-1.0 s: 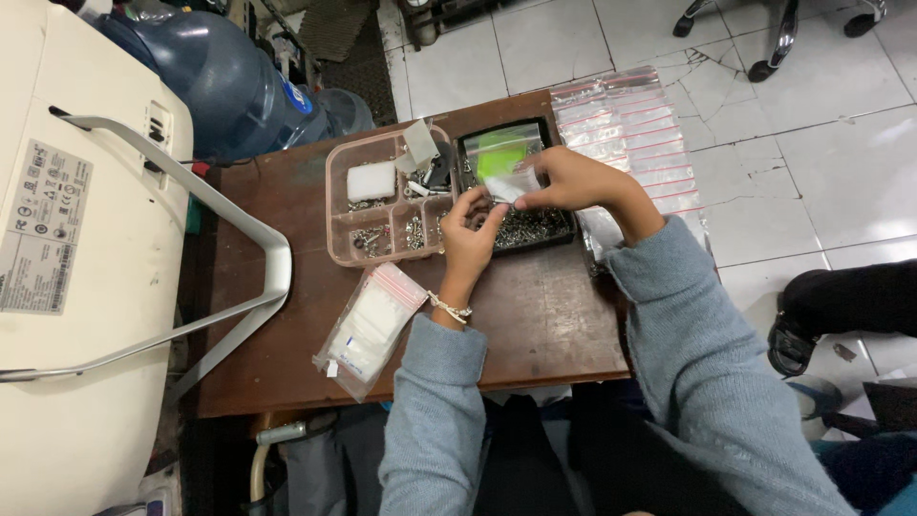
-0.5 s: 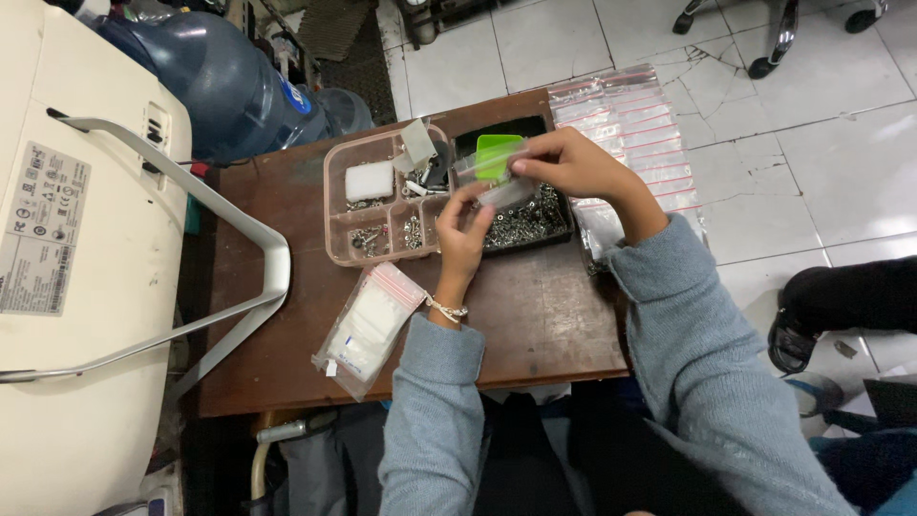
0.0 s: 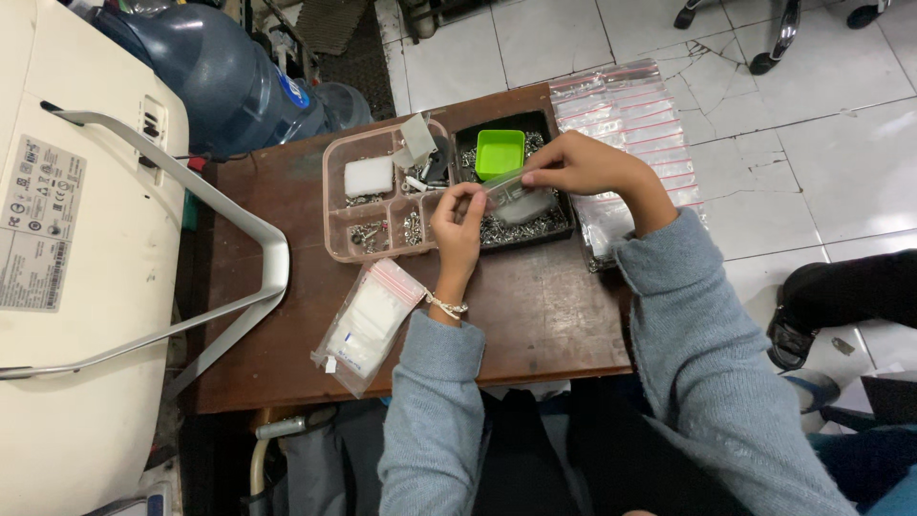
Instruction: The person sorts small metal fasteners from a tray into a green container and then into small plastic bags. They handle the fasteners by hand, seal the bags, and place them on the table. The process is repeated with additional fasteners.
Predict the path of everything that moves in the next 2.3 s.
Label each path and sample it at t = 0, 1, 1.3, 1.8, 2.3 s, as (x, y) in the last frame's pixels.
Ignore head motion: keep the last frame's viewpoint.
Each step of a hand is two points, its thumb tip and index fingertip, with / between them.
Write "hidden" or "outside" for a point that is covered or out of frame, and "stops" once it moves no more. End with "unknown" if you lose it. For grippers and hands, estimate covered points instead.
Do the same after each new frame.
left hand: (480, 191)/(478, 189) (484, 196)/(489, 199) (484, 194)/(489, 204) stops
right hand: (528, 183)/(515, 184) (520, 196)/(510, 194) (514, 193)/(508, 192) (510, 204)/(509, 199) (508, 203)/(511, 197)

